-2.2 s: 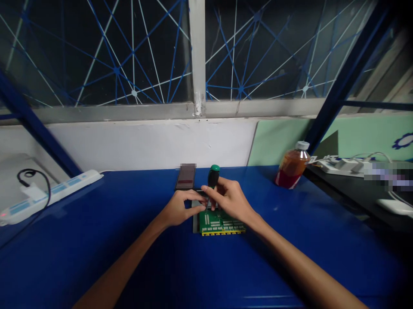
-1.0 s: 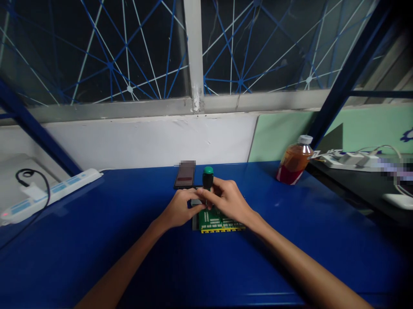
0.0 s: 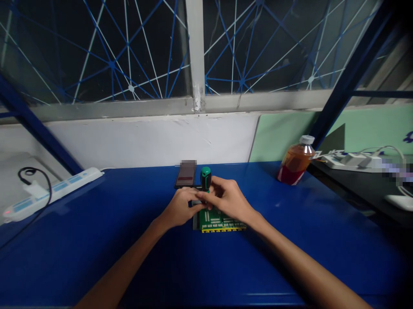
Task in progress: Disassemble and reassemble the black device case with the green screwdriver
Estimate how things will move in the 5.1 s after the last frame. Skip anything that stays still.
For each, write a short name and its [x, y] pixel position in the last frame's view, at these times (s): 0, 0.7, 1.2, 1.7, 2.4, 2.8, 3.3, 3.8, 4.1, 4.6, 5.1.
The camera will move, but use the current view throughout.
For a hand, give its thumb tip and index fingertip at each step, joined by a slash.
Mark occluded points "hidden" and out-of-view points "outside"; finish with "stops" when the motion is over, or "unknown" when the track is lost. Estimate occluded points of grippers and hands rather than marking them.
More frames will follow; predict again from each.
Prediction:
green and black screwdriver: [206, 182] [210, 186] [198, 185] [207, 183] stops
right hand: [201, 194]/[208, 195] [206, 197]/[201, 191] [204, 203]/[199, 197] [203, 192]/[207, 195] [201, 193]/[208, 196] [202, 193]/[208, 197] [202, 194]/[207, 197] [203, 193]/[207, 197] [202, 194]/[208, 198] [203, 193]/[206, 195] [202, 193]/[209, 197]

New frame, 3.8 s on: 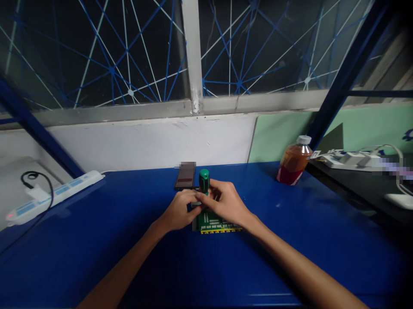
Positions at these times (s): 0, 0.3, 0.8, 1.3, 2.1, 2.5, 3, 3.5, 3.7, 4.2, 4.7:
green and black screwdriver: [204, 185] [204, 185] [205, 184] [205, 185] [205, 185] [206, 185] [207, 185] [206, 183] [209, 180] [213, 176] [241, 164]
right hand: [201, 194]/[206, 198] [200, 195]/[206, 199] [201, 194]/[204, 196] [201, 194]/[207, 198] [201, 194]/[208, 199] [201, 193]/[207, 199] [201, 193]/[205, 197] [201, 190]/[208, 196] [202, 188]/[211, 196] [206, 184]/[210, 191] [235, 171]/[246, 183]

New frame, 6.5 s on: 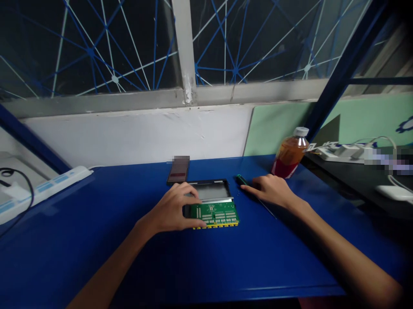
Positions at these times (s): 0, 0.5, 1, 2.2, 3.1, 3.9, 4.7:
green circuit board with yellow ports: [214, 215] [215, 215] [215, 210] [216, 186] [214, 187] [211, 183] [213, 181]
left hand: [205, 227]/[203, 208] [206, 236]/[205, 206] [205, 225]/[205, 200] [198, 197]/[196, 173] [197, 188]/[199, 184] [192, 180]/[194, 176] [198, 193]/[194, 170]
right hand: [244, 186]/[258, 193] [244, 184]/[261, 191] [244, 181]/[255, 187] [233, 198]/[235, 174] [234, 187]/[232, 186] [235, 183]/[234, 186] [237, 182]/[231, 178]

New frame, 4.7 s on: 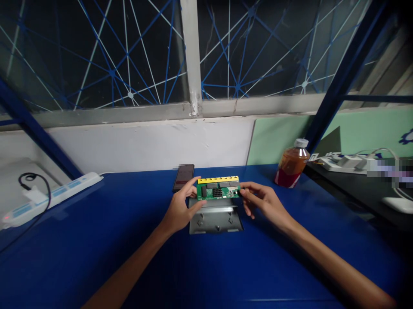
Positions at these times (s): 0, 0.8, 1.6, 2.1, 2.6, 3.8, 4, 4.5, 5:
green circuit board with yellow ports: [218, 189] [218, 189] [218, 191] [218, 191] [220, 201] [217, 213] [217, 218] [217, 218] [220, 223]
left hand: [204, 201]/[200, 178] [202, 202]/[200, 177] [205, 203]/[201, 182] [203, 197]/[202, 190] [207, 204]/[198, 213] [200, 215]/[199, 204] [201, 227]/[202, 208] [200, 237]/[203, 208] [203, 246]/[203, 216]
right hand: [241, 190]/[235, 186] [242, 190]/[236, 187] [241, 196]/[238, 182] [241, 196]/[238, 189] [240, 192]/[239, 198] [233, 228]/[230, 202] [234, 232]/[231, 207] [234, 232]/[233, 208] [239, 239]/[231, 209]

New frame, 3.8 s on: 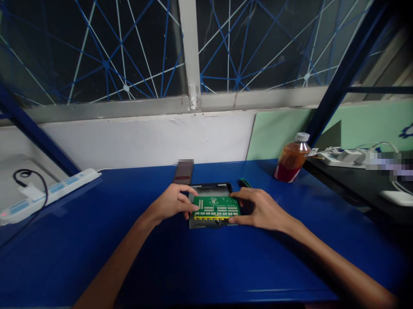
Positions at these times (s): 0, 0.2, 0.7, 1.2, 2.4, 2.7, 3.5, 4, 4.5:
green and black screwdriver: [246, 185] [246, 185] [246, 185] [246, 185] [248, 186] [259, 175] [264, 170] [249, 179] [251, 178]
green circuit board with yellow ports: [217, 208] [217, 212] [217, 212] [220, 217] stops
left hand: [199, 210]/[198, 198] [201, 222]/[202, 203] [199, 231]/[203, 203] [203, 240]/[203, 211] [214, 220]/[211, 205] [215, 219]/[213, 206] [214, 214]/[213, 205] [222, 216]/[222, 209] [220, 208]/[221, 211]
right hand: [232, 222]/[230, 197] [233, 226]/[230, 202] [233, 225]/[232, 202] [238, 233]/[231, 204] [246, 189]/[249, 187] [256, 172]/[258, 174] [262, 170]/[266, 169] [251, 176]/[253, 177] [255, 176]/[256, 175]

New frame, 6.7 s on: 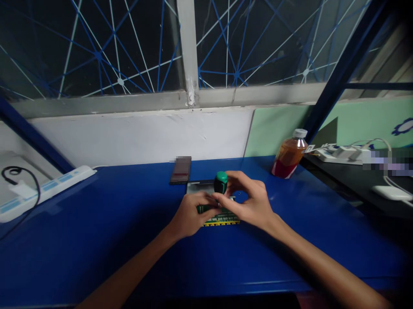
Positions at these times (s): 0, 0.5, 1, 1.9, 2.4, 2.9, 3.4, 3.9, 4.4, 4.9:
left hand: [221, 210]/[223, 208] [219, 209]/[224, 210] [221, 207]/[215, 213] [222, 211]/[221, 216] [220, 209]/[217, 213] [221, 209]/[218, 216] [220, 207]/[217, 212] stops
right hand: [219, 197]/[221, 180] [221, 192]/[214, 165] [216, 195]/[212, 163] [221, 202]/[218, 167] stops

